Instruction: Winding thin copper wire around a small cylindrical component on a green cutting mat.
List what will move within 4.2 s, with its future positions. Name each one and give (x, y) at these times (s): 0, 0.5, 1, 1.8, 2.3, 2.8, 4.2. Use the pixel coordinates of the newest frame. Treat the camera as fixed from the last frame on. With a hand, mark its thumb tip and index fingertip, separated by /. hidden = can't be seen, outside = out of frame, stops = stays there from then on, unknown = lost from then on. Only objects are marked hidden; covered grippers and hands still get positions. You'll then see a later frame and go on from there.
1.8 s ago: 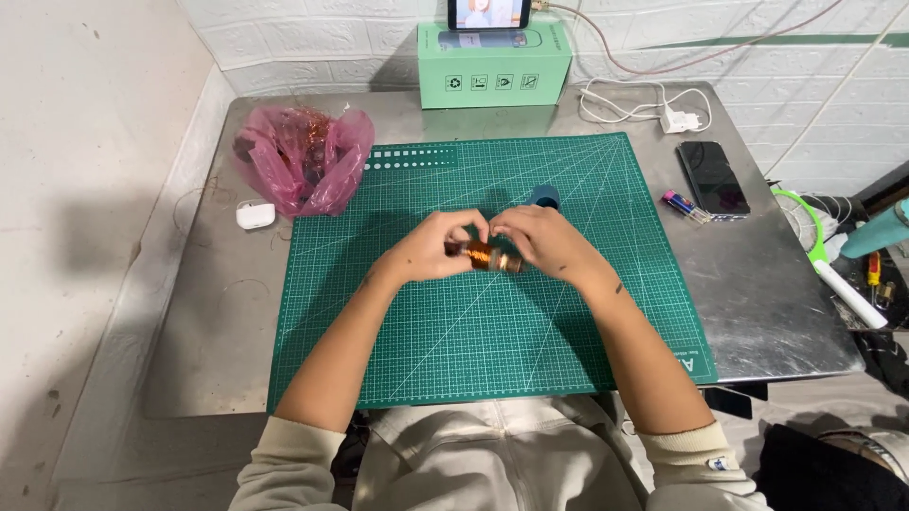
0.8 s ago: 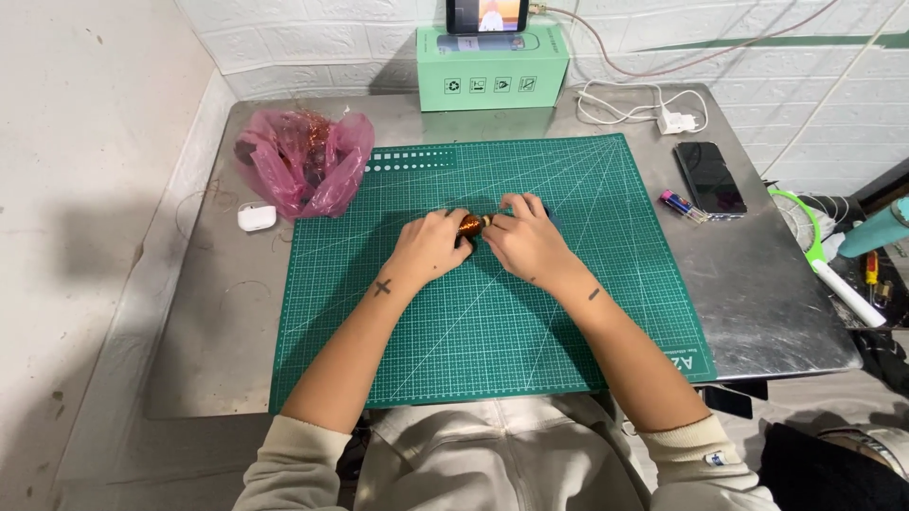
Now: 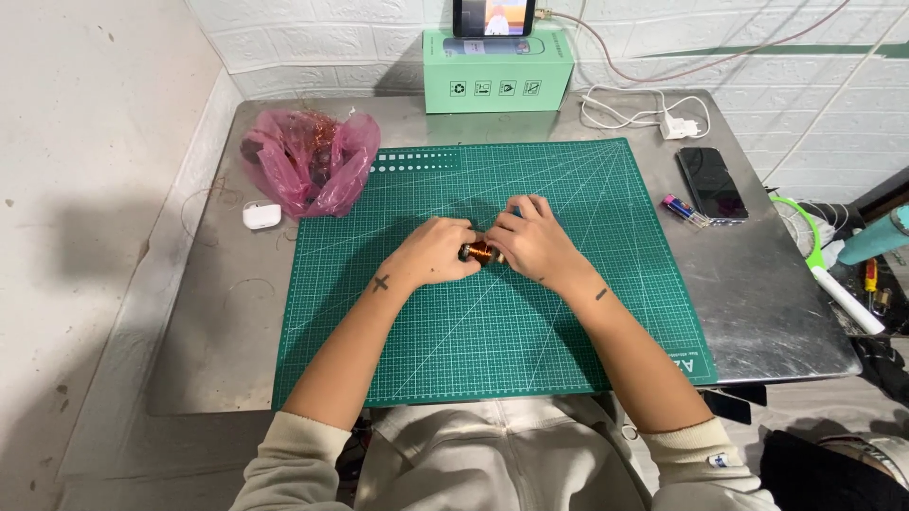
copper-wound motor armature: (480, 253) (480, 258) (480, 255) (469, 209) (464, 208) (461, 208) (448, 216)
left hand: (473, 260)/(467, 256) (474, 273)/(470, 264) (487, 276)/(492, 252) (481, 217)/(482, 210) (477, 212)/(479, 213) (473, 210)/(473, 211) (459, 220)/(437, 220)
right hand: (487, 241)/(494, 241) (493, 241)/(500, 238) (495, 240)/(497, 236) (493, 234)/(489, 218) (487, 241)/(485, 223) (483, 245)/(477, 235) (488, 250)/(483, 222)

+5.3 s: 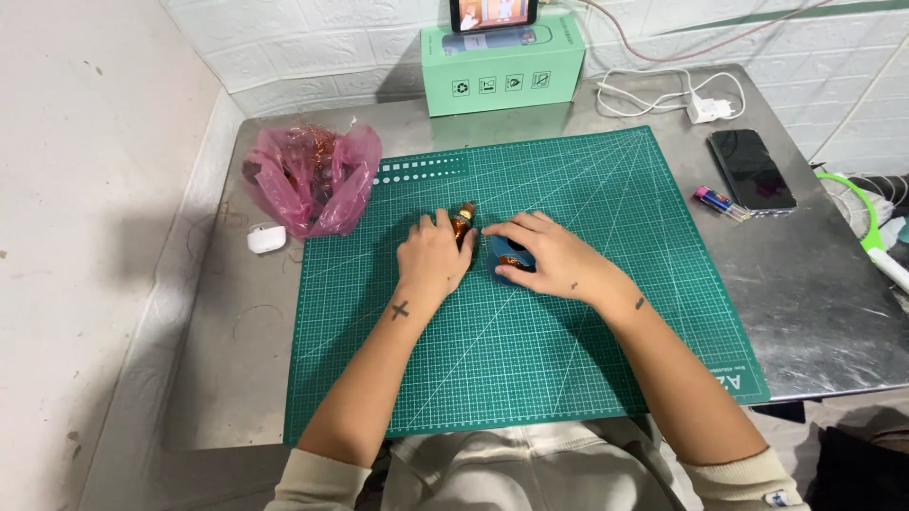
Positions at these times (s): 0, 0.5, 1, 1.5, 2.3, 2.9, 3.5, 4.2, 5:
copper-wound motor armature: (459, 229) (451, 210) (451, 210) (451, 210) (451, 210) (439, 217) (322, 177) (475, 228) (518, 284)
blue spool of copper wire: (510, 255) (505, 236) (505, 236) (505, 236) (505, 236) (515, 254) (638, 200) (618, 206) (618, 206)
left hand: (474, 234)/(443, 226) (357, 225)/(337, 145) (390, 190)/(348, 119) (408, 209)/(345, 141) (460, 207)/(436, 201) (459, 221)/(437, 221) (335, 173)/(309, 166) (492, 237)/(486, 224) (527, 290)/(527, 269)
right hand: (496, 271)/(488, 233) (816, 164)/(772, 105) (848, 276)/(793, 198) (819, 317)/(747, 222) (517, 244)/(527, 233) (504, 259)/(530, 259) (620, 173)/(645, 212) (502, 249)/(494, 229) (542, 224)/(527, 228)

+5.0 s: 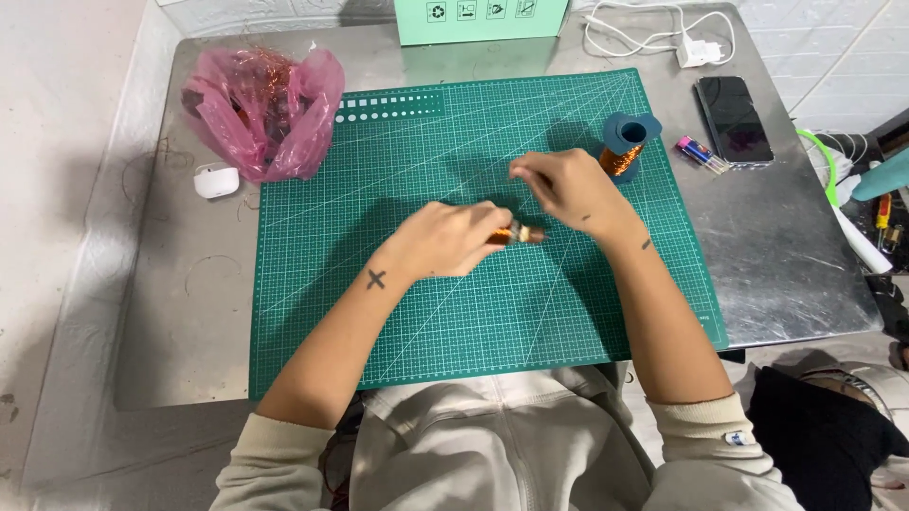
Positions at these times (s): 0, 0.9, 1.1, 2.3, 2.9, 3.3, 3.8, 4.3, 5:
copper-wound motor armature: (497, 234) (495, 230) (446, 174) (431, 161) (308, 125) (280, 116) (266, 109) (119, 139) (436, 170)
blue spool of copper wire: (623, 149) (623, 149) (623, 149) (623, 149) (441, 216) (442, 211) (510, 179) (639, 129) (635, 143)
left hand: (501, 241)/(502, 220) (501, 247)/(495, 221) (452, 193)/(437, 173) (451, 171)/(443, 142) (348, 118)/(356, 111) (317, 106)/(324, 107) (289, 100)/(292, 102) (157, 125)/(134, 122) (461, 180)/(450, 149)
right hand: (519, 171)/(503, 176) (511, 180)/(493, 186) (479, 208)/(464, 208) (491, 180)/(468, 169) (461, 213)/(473, 217) (464, 208)/(461, 217) (510, 170)/(528, 178) (617, 108)/(642, 154) (464, 200)/(459, 162)

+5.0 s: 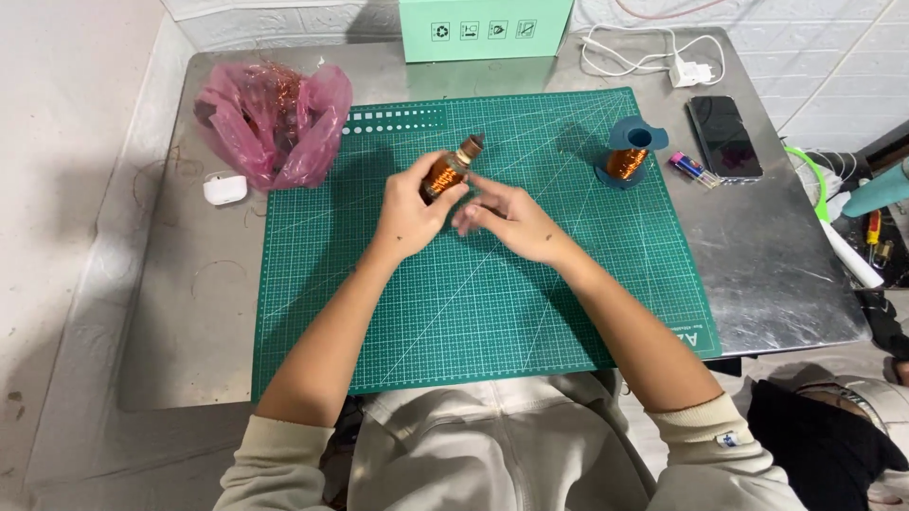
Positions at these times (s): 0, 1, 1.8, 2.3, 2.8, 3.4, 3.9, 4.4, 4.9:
copper-wound motor armature: (445, 173) (473, 217) (437, 173) (450, 208) (474, 218) (457, 206) (454, 189) (442, 186) (456, 215)
left hand: (463, 188)/(453, 159) (471, 229)/(476, 206) (445, 193)/(437, 160) (452, 226)/(453, 198) (484, 240)/(487, 185) (460, 226)/(466, 190) (468, 213)/(467, 174) (452, 204)/(446, 179) (465, 234)/(464, 206)
right hand: (466, 207)/(461, 171) (493, 205)/(484, 209) (474, 226)/(464, 233) (485, 215)/(476, 223) (500, 212)/(498, 210) (486, 210)/(477, 218) (484, 216)/(476, 220) (483, 214)/(473, 224) (496, 206)/(479, 210)

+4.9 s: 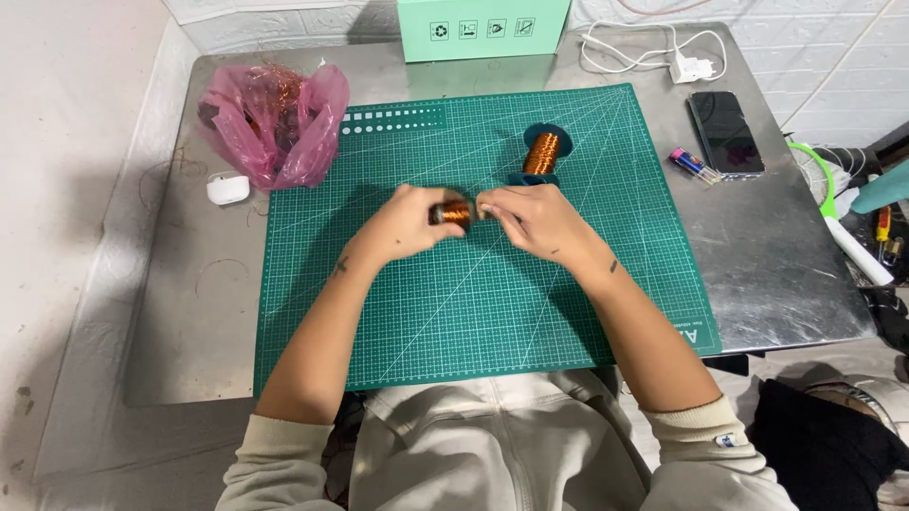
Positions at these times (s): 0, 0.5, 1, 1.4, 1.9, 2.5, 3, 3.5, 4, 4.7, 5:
copper-wound motor armature: (454, 213) (442, 185) (458, 218) (466, 245) (439, 176) (422, 157) (461, 193) (472, 206) (479, 216) (292, 112) (192, 109)
blue spool of copper wire: (541, 156) (541, 156) (541, 156) (541, 156) (541, 156) (525, 188) (551, 157) (559, 155) (579, 140) (578, 174) (419, 164)
left hand: (463, 232)/(462, 203) (454, 210)/(450, 169) (448, 241)/(451, 212) (461, 265)/(463, 235) (445, 201)/(453, 162) (433, 179)/(429, 136) (463, 217)/(472, 177) (475, 229)/(487, 188) (477, 235)/(492, 198) (313, 118)/(300, 95) (219, 115)/(190, 99)
right hand: (493, 204)/(477, 208) (481, 208)/(480, 223) (483, 214)/(478, 224) (482, 209)/(477, 223) (478, 202)/(482, 216) (514, 209)/(508, 162) (534, 163)/(551, 131) (527, 178)/(555, 122) (545, 148)/(591, 118) (572, 137)/(626, 187) (533, 158)/(560, 154)

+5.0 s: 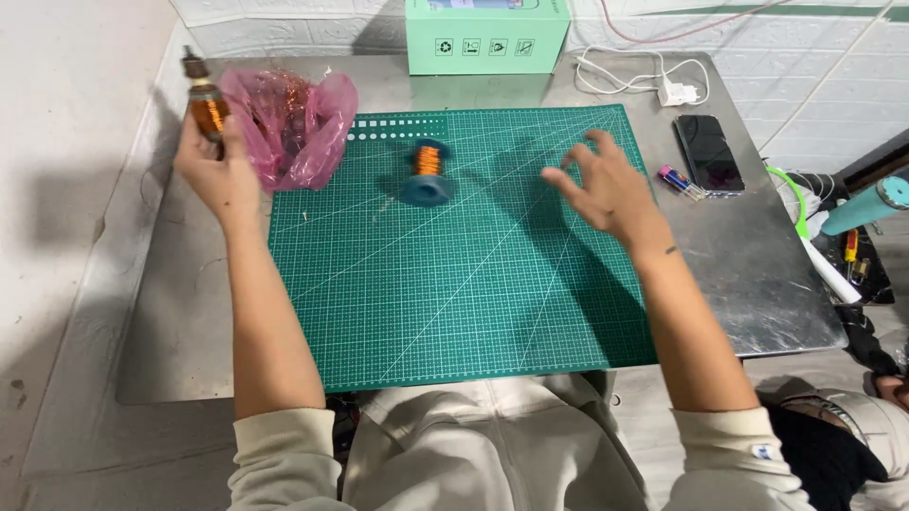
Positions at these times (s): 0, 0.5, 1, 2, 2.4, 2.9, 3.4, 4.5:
copper-wound motor armature: (209, 109) (279, 111) (286, 118) (159, 137) (129, 153) (195, 106) (457, 174) (503, 240)
blue spool of copper wire: (428, 170) (347, 167) (427, 156) (548, 235) (602, 192) (608, 156) (616, 157) (616, 157)
left hand: (236, 116)/(207, 99) (301, 120)/(278, 97) (304, 125)/(280, 99) (182, 138)/(170, 125) (152, 153)/(134, 144) (229, 106)/(192, 94) (463, 191)/(458, 152) (489, 254)/(503, 222)
right hand: (538, 169)/(561, 166) (345, 157)/(365, 131) (417, 169)/(420, 149) (545, 252)/(567, 253) (611, 202)/(624, 190) (614, 169)/(629, 152) (464, 205)/(450, 166) (531, 185)/(514, 180)

